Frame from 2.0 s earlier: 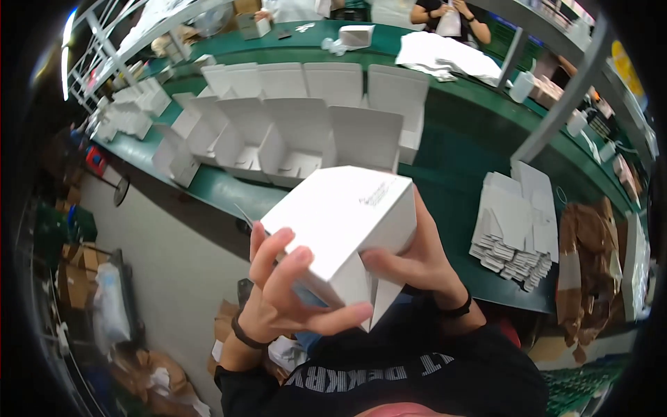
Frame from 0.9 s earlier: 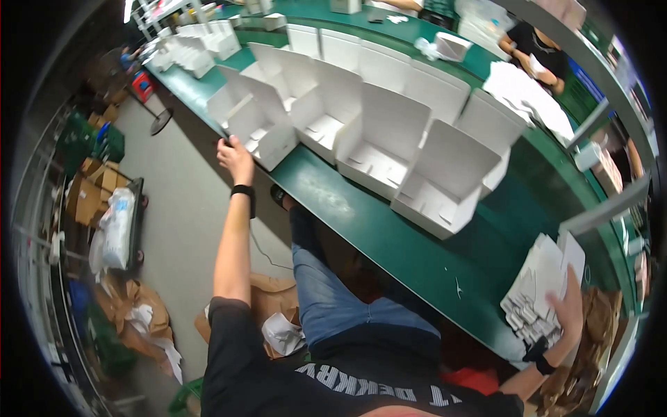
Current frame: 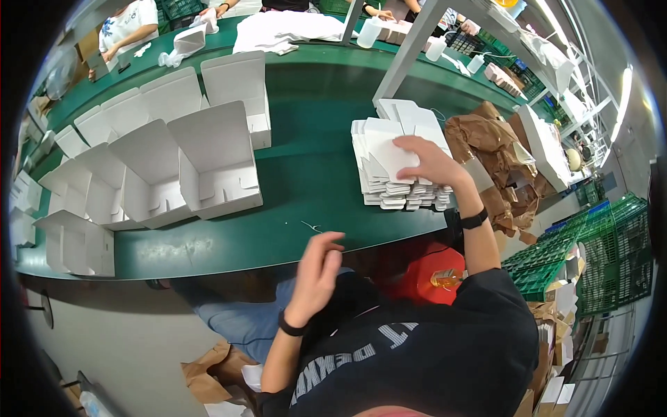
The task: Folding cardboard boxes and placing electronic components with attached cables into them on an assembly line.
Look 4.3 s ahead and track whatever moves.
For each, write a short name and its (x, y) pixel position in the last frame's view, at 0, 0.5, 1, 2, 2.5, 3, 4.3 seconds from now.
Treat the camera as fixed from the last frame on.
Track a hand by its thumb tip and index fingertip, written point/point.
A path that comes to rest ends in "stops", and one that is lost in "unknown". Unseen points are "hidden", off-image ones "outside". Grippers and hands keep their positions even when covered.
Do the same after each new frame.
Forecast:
white cardboard box: (401, 144) (433, 116) (231, 275) (193, 329) (187, 331) (182, 300) (114, 252)
left hand: (334, 255)/(337, 238) (300, 232)/(301, 205) (230, 338)/(198, 284) (182, 355)/(133, 325) (198, 346)/(151, 360) (241, 332)/(201, 330) (141, 273)/(108, 282)
right hand: (400, 176)/(397, 141) (449, 106)/(442, 94) (274, 280)/(252, 267) (249, 335)/(201, 302) (241, 355)/(178, 299) (257, 355)/(187, 252) (315, 187)/(302, 160)

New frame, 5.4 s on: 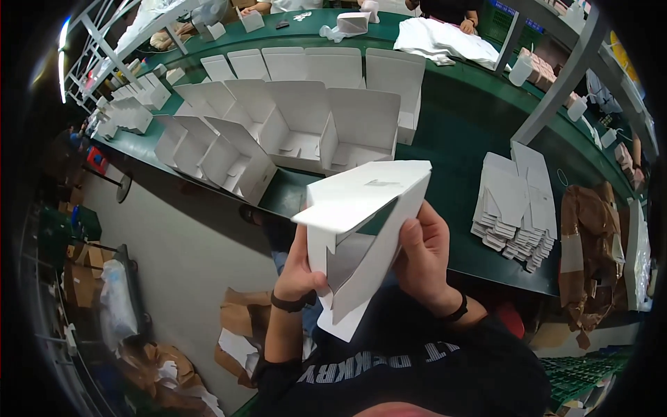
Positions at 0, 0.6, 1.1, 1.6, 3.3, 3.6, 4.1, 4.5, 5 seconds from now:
white cardboard box: (360, 235) (320, 249) (355, 231) (364, 247) (284, 174) stops
white cardboard box: hidden hidden hidden hidden (462, 223) (398, 238) (389, 234) (391, 236) (403, 268)
left hand: (327, 273)/(309, 203) (312, 247)/(229, 213) (350, 263)/(323, 216) (364, 304)/(364, 242) (369, 232)/(386, 198) (349, 267)/(352, 214) (381, 250)/(342, 201) (384, 254)/(407, 234) (395, 327)/(413, 275)
right hand: (398, 236)/(377, 208) (350, 291)/(367, 226) (393, 332)/(370, 198) (375, 269)/(386, 176) (521, 198)/(511, 177) (427, 248)/(410, 228) (398, 267)/(436, 197) (409, 270)/(434, 193) (422, 274)/(428, 193)

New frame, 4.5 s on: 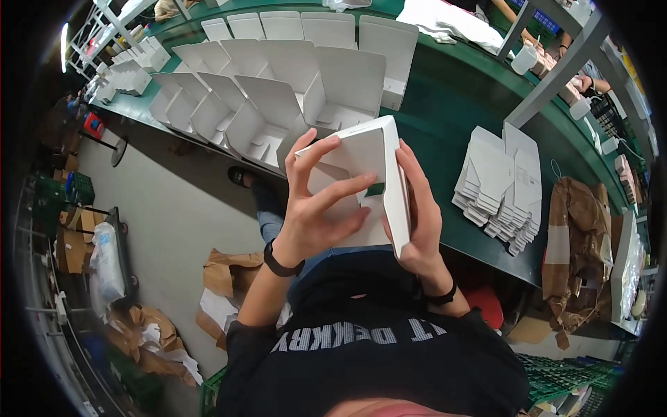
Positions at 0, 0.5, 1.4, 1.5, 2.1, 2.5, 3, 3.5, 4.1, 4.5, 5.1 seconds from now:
white cardboard box: (360, 186) (370, 217) (346, 140) stops
bunch of white cables: hidden hidden hidden hidden hidden hidden hidden outside (190, 17) (230, 15) (265, 24)
coiled white cable: hidden hidden hidden hidden hidden hidden hidden hidden (198, 18) (218, 40) (212, 52)
left hand: (355, 208)/(375, 184) (362, 285)/(375, 221) (262, 187)/(265, 188) (247, 189)/(251, 189) (134, 111)/(142, 107) (122, 161)/(124, 159) (136, 109)/(141, 105) (138, 42)/(144, 38) (183, 22)/(193, 22) (206, 37)/(212, 40) (262, 23)/(269, 32)
right hand: (377, 223)/(408, 147) (389, 226)/(405, 150) (309, 176)/(314, 154) (280, 146)/(287, 126) outside outside outside outside (193, 11)/(198, 9) (233, 10)/(238, 9) (268, 15)/(274, 19)

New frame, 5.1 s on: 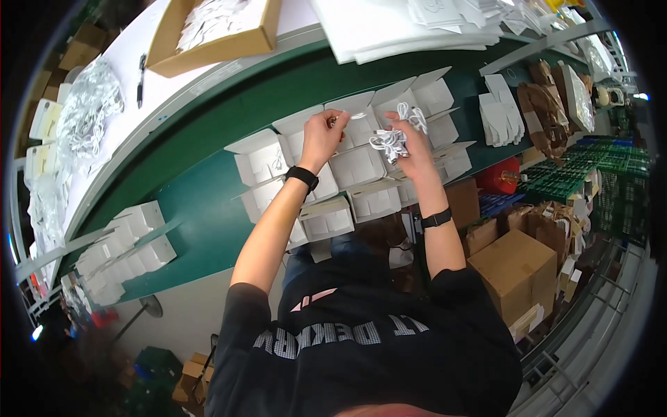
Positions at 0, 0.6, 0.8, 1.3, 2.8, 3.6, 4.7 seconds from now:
bunch of white cables: (396, 133) (422, 126) (432, 122) (465, 134) (466, 195) (459, 177) hidden
left hand: (348, 118)/(343, 117) (404, 113)/(406, 118) (411, 108)/(412, 116) (398, 99)/(394, 104) (412, 156)/(405, 152) (349, 161)/(352, 169) (133, 94)/(151, 83)
right hand: (391, 124)/(385, 120) (433, 112)/(427, 115) (446, 112)/(439, 114) (470, 123)/(463, 128) (465, 179)/(456, 186) (466, 169)/(463, 170) (413, 201)/(420, 193)

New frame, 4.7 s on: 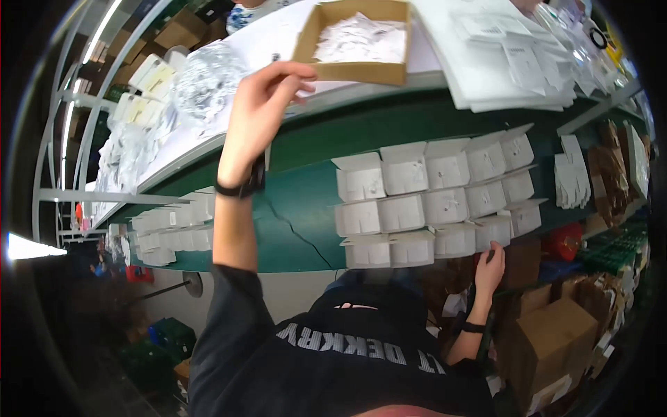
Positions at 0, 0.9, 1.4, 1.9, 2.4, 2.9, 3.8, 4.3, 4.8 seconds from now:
bunch of white cables: hidden hidden (221, 105) (307, 187) (376, 220) (355, 215) (349, 271) (344, 263) (237, 159)
left hand: (298, 76)/(311, 74) (219, 73)/(216, 58) (220, 116)/(212, 107) (306, 191)/(315, 185) (377, 229)/(383, 227) (358, 222)/(364, 225) (353, 272)/(353, 276) (347, 248)/(352, 248) (244, 166)/(233, 141)
right hand: (487, 250)/(494, 243) (441, 258)/(443, 251) (431, 256)/(433, 251) (323, 225)/(326, 206) (439, 247)/(447, 240) (399, 223)/(405, 218) (359, 276)/(361, 266) (342, 281)/(346, 290) (389, 258)/(398, 246)

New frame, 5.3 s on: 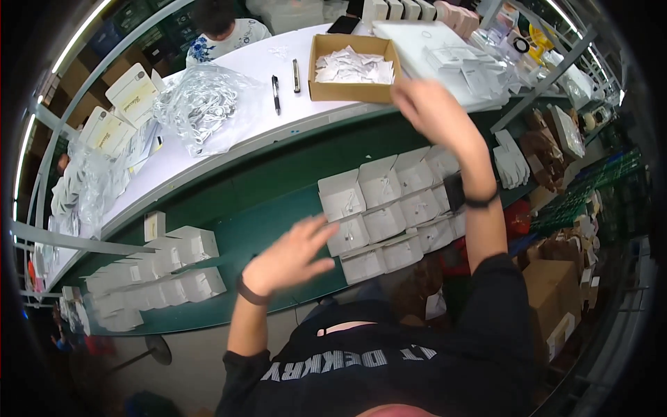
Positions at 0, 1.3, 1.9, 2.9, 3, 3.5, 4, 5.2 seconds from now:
handful of small white packets: hidden (329, 82) (317, 241) (377, 220) (384, 211) (410, 212) (419, 209) (445, 192)
left hand: (329, 260)/(333, 223) (277, 141)/(305, 131) (320, 235)/(330, 233) (375, 209)/(381, 207) (383, 205)/(388, 205) (415, 205)/(418, 206) (425, 202)/(426, 204) (450, 192)/(451, 195)
right hand: (399, 100)/(400, 94) (329, 91)/(325, 84) (327, 241)/(325, 235) (390, 189)/(388, 184) (406, 182)/(406, 175) (419, 190)/(416, 190) (433, 195)/(430, 196) (460, 173)/(456, 174)

